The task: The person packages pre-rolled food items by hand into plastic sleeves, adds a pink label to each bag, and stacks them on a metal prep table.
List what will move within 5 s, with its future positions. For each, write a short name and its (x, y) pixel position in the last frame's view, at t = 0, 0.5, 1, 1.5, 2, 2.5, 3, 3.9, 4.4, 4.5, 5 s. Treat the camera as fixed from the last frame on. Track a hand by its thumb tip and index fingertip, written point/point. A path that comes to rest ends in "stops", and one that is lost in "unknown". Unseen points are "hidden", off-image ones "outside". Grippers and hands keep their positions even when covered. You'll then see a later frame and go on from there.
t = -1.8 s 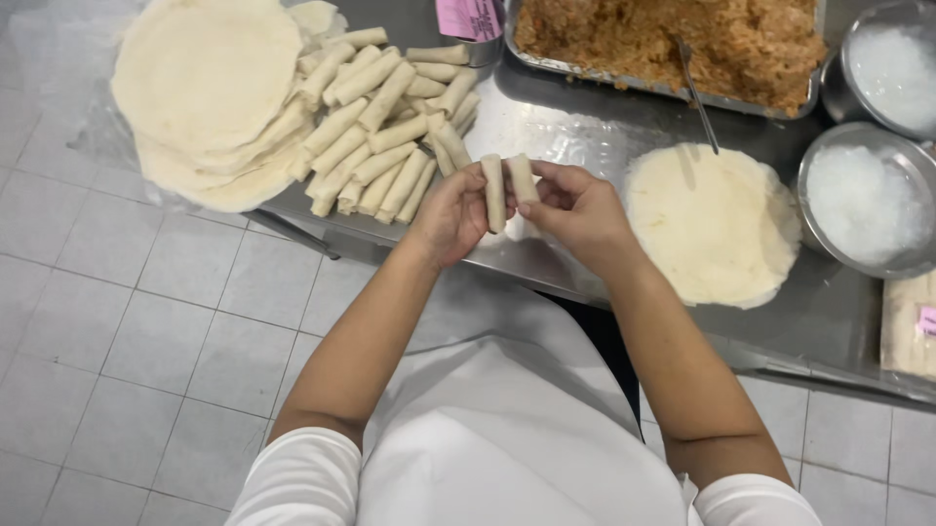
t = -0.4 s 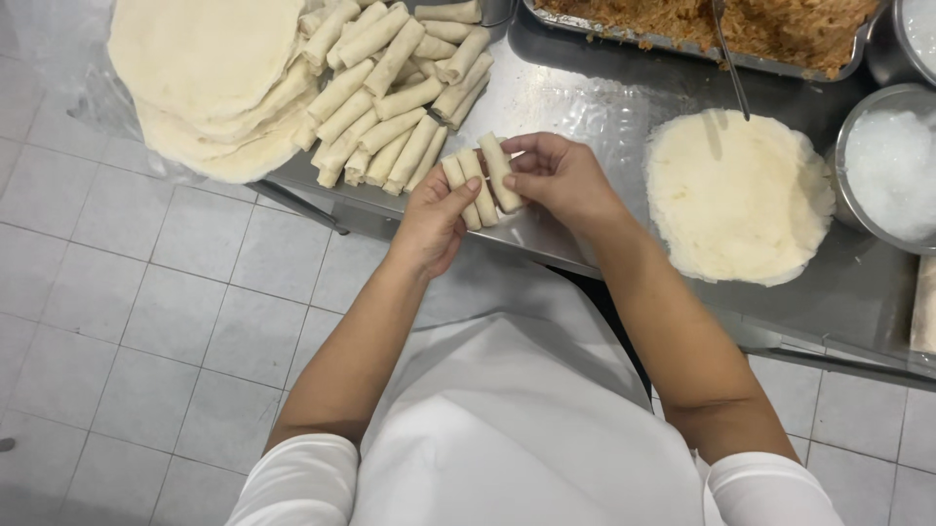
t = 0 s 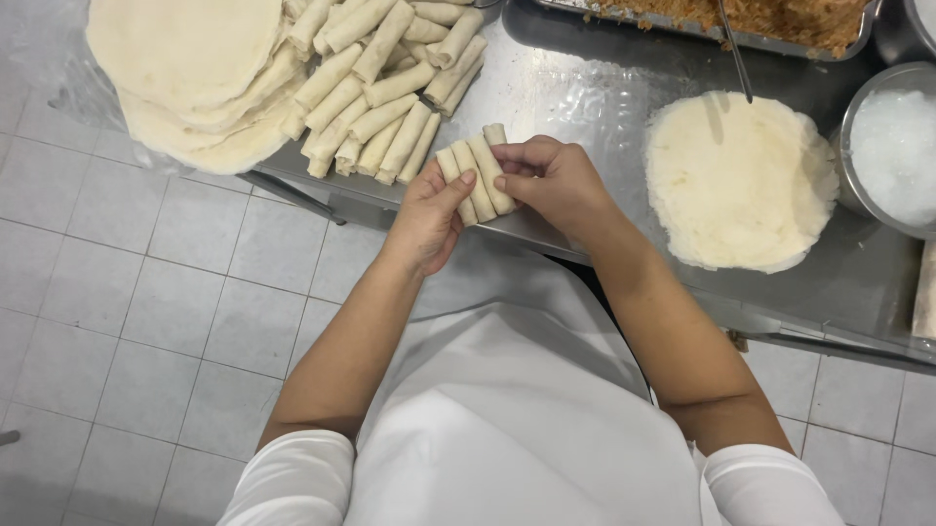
clear plastic sleeve: (594, 108) (594, 108) (594, 108) (594, 108) (594, 108) (594, 108) (594, 108) (598, 144) (626, 150) (611, 177) (614, 179)
bunch of spring rolls: (469, 181) (436, 194) (456, 186) (474, 186) (486, 196) (497, 180) (565, 221) (615, 254) (649, 210) (616, 205) (604, 172)
left hand: (478, 176)/(478, 155) (459, 197)/(424, 148) (475, 182)/(460, 158) (495, 203)/(482, 166) (491, 192)/(488, 176) (470, 152)/(482, 125) (551, 173)/(537, 185) (607, 241)/(602, 237) (652, 244)/(710, 219) (645, 252)/(721, 240) (627, 283)/(658, 240)
right hand: (495, 193)/(495, 156) (499, 182)/(495, 158) (491, 193)/(491, 161) (516, 199)/(521, 158) (492, 205)/(492, 166) (495, 223)/(515, 152) (561, 244)/(572, 192) (617, 284)/(630, 257) (673, 257)/(669, 231) (644, 269)/(640, 250) (630, 190)/(632, 158)

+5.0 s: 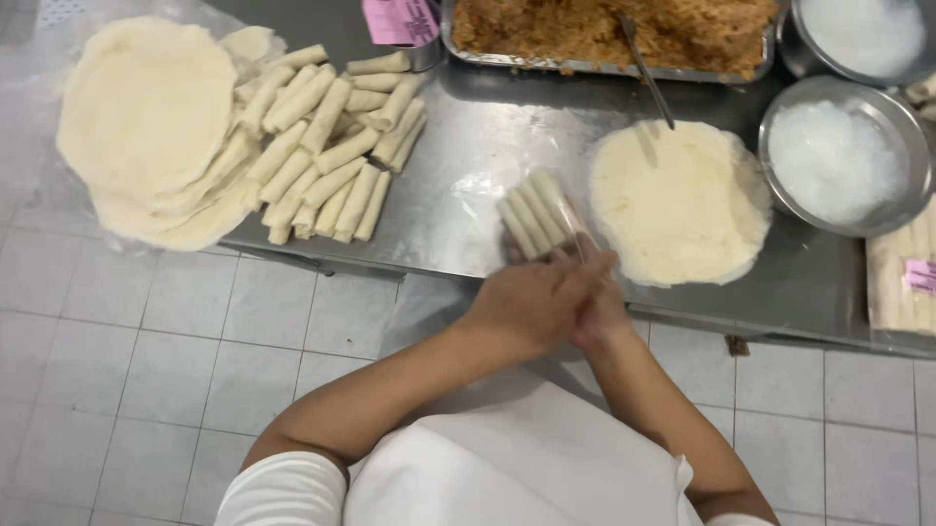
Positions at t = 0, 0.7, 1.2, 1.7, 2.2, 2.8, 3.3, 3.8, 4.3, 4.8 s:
clear plastic sleeve: (541, 222) (551, 227) (535, 204) (535, 204) (535, 204) (535, 204) (535, 204) (535, 204) (564, 200) (545, 206)
bunch of spring rolls: (535, 215) (535, 201) (522, 165) stops
pair of spring rolls: hidden hidden hidden hidden (382, 199) (399, 234) (391, 267) (486, 296) (652, 280) (526, 227)
left hand: (573, 316)/(598, 271) (521, 250)/(520, 247) (347, 213)/(347, 198) (410, 216)/(393, 235) (370, 218)/(362, 197) (391, 223)/(410, 205) (388, 268)/(401, 239) (474, 253)/(471, 276) (602, 260)/(641, 228) (571, 274)/(612, 243)
right hand: (564, 228)/(563, 197) (542, 238)/(544, 206) (658, 282)/(676, 248) (409, 127)/(387, 119) (409, 187)/(405, 142) (417, 237)/(417, 197) (395, 315)/(380, 247) (481, 331)/(480, 287) (647, 313)/(660, 271) (549, 269)/(541, 245)

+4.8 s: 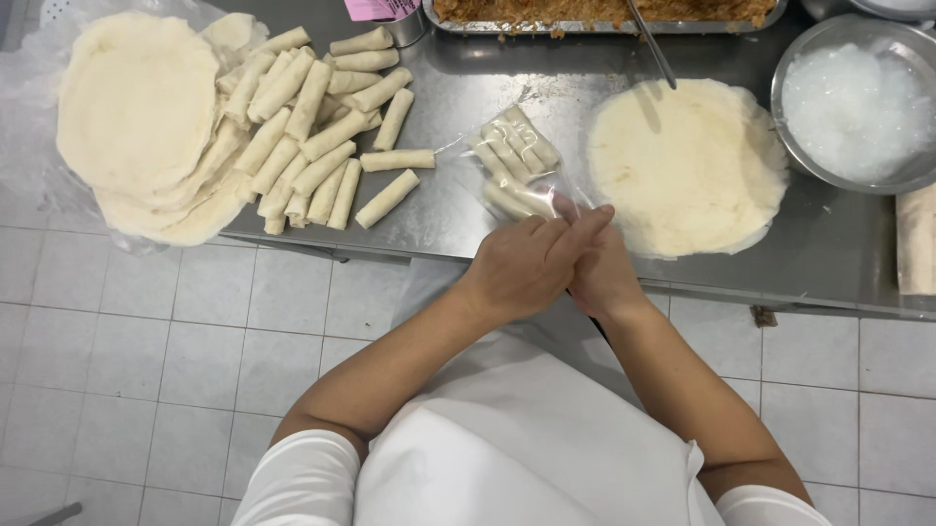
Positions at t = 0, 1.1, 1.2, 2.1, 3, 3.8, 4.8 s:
clear plastic sleeve: (529, 178) (511, 219) (519, 219) (521, 213) (520, 216) (579, 200) (555, 191)
bunch of spring rolls: (515, 146) (509, 178) (514, 183) (517, 172) (511, 173) (577, 153) (551, 144)
pair of spring rolls: (518, 202) (467, 204) (462, 197) (476, 203) (473, 204) (535, 181) (514, 173)
left hand: (562, 249)/(603, 214) (547, 309)/(566, 299) (490, 276)/(503, 230) (492, 203)/(453, 129) (472, 195)/(453, 142) (536, 137)/(538, 114) (533, 183)/(517, 133)
right hand: (543, 245)/(535, 220) (512, 278)/(497, 244) (526, 284)/(505, 253) (523, 268)/(500, 246) (533, 270)/(510, 242) (577, 245)/(553, 222) (544, 242)/(542, 235)

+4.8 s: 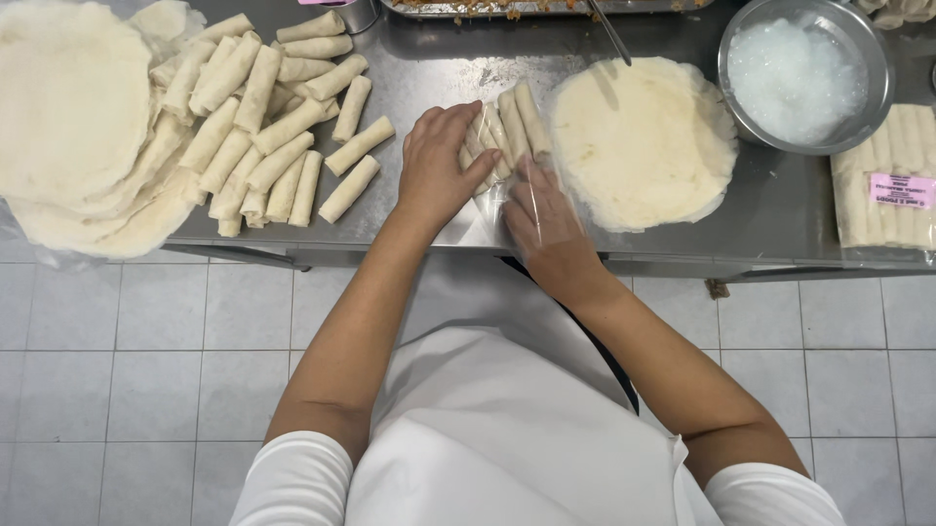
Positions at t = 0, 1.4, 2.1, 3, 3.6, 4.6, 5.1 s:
clear plastic sleeve: (524, 168) (510, 163) (506, 157) (500, 155) (498, 149) (511, 155) (500, 151)
bunch of spring rolls: (513, 126) (505, 124) (503, 118) (498, 116) (502, 122) (504, 122) (495, 113)
pair of spring rolls: (480, 153) (466, 154) (466, 150) (461, 148) (467, 157) (473, 157) (456, 139)
left hand: (499, 163)/(480, 114) (434, 138)/(428, 87) (455, 146)/(437, 92) (450, 143)/(436, 92) (439, 151)/(441, 94) (477, 154)/(468, 105) (421, 125)/(422, 87)
right hand: (515, 221)/(513, 215) (531, 201)/(495, 185) (525, 207)/(493, 168) (513, 202)/(477, 170) (503, 204)/(498, 162) (524, 199)/(497, 172) (506, 209)/(483, 173)

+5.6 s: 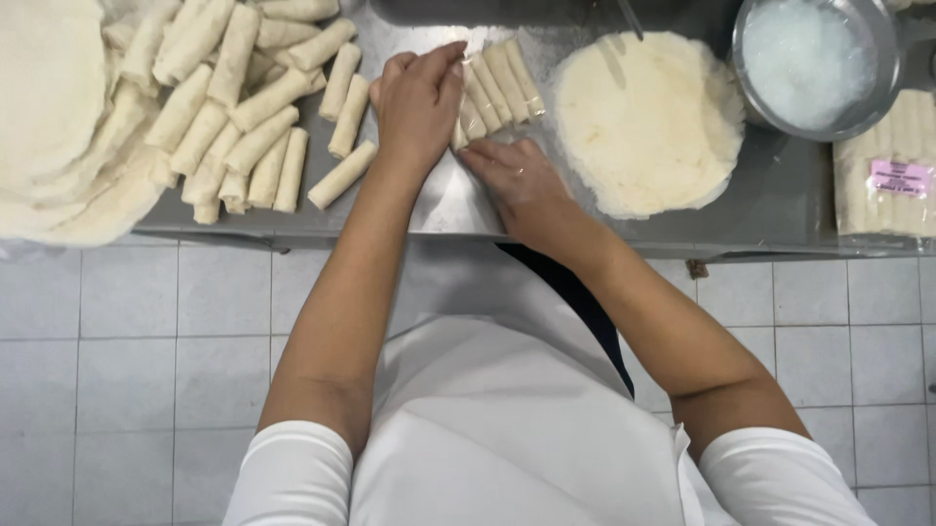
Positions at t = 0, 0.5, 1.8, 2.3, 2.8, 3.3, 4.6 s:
pair of spring rolls: (465, 114) (463, 101) (442, 111) stops
bunch of spring rolls: hidden hidden (346, 186) (340, 199) (366, 197) (322, 213) (302, 221)
left hand: (456, 75)/(467, 54) (478, 101)/(457, 53) (336, 210)/(335, 205) (312, 196)/(327, 167) (362, 190)/(354, 158) (326, 209)/(317, 179) (321, 216)/(291, 187)
right hand: (493, 185)/(462, 162) (506, 175)/(486, 144) (361, 138)/(328, 123) (366, 207)/(356, 163) (383, 201)/(375, 162) (329, 97)/(322, 93) (332, 223)/(313, 206)

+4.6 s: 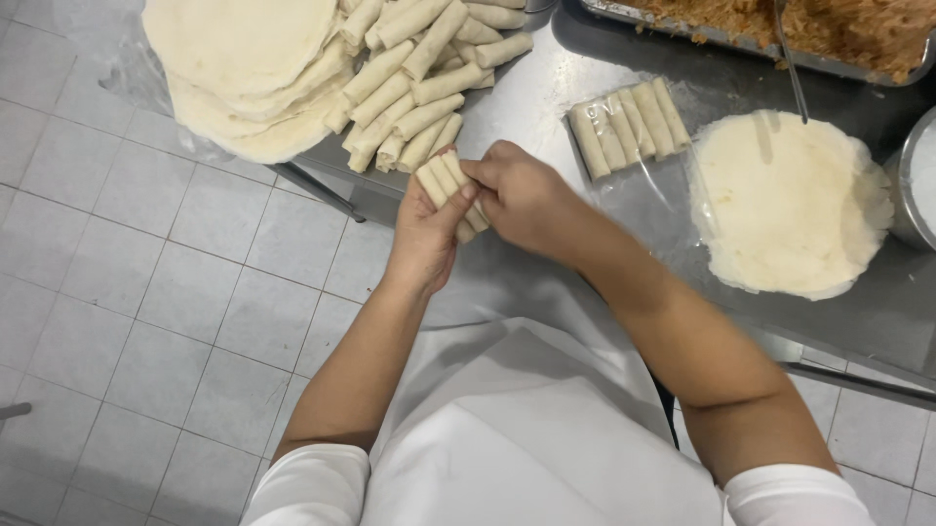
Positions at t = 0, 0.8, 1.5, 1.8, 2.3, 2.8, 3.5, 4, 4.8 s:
clear plastic sleeve: (641, 168) (641, 168) (641, 168) (641, 168) (641, 168) (641, 168) (641, 168) (656, 161) (661, 160)
bunch of spring rolls: (452, 193) (446, 194) (486, 188) (495, 197) (511, 208) (501, 211) (607, 311) (727, 262) (692, 186)
left hand: (471, 193)/(449, 161) (467, 196)/(454, 168) (504, 198)/(490, 162) (520, 213)/(504, 175) (546, 208)/(536, 187) (517, 207)/(487, 171) (616, 363)/(610, 270) (638, 245)/(697, 206) (662, 245)/(712, 218)
right hand: (479, 202)/(465, 183) (478, 154)/(471, 129) (517, 191)/(514, 156) (531, 211)/(536, 161) (534, 220)/(544, 168) (514, 252)/(530, 191) (615, 318)/(579, 281) (752, 288)/(744, 259) (670, 221)/(697, 192)

